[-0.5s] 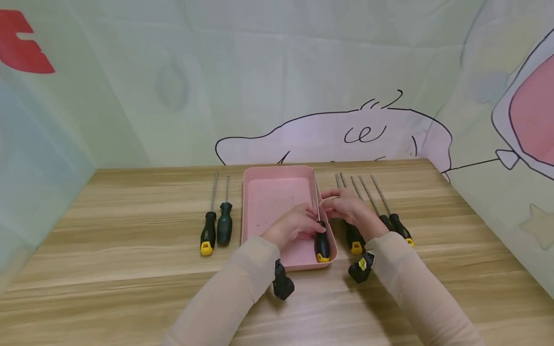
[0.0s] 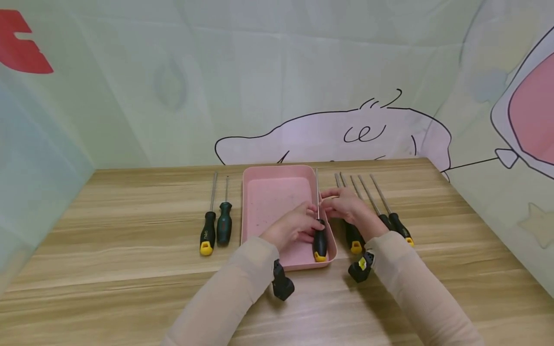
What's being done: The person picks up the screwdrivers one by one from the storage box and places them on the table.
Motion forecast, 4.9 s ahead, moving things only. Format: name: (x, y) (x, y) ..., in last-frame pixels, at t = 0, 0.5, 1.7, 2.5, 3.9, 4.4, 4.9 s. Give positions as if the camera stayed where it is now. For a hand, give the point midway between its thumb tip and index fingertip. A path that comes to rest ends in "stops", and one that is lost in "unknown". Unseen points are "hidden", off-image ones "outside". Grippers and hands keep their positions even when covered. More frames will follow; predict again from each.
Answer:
black and yellow screwdriver: (319, 229) (314, 222) (295, 203) (269, 196) (206, 207) (196, 211) (190, 215)
left hand: (310, 219) (305, 212) (286, 195) (261, 187) (202, 198) (193, 203) (187, 206)

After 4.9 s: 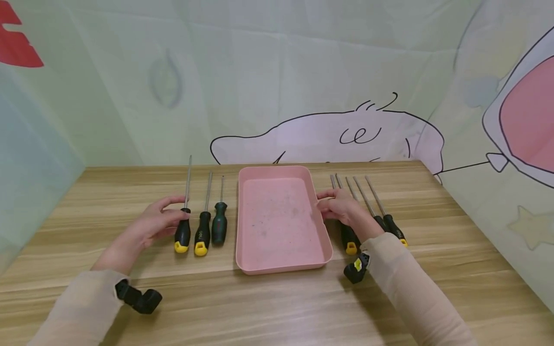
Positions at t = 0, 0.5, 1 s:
left hand: (181, 206) (178, 214) (177, 217)

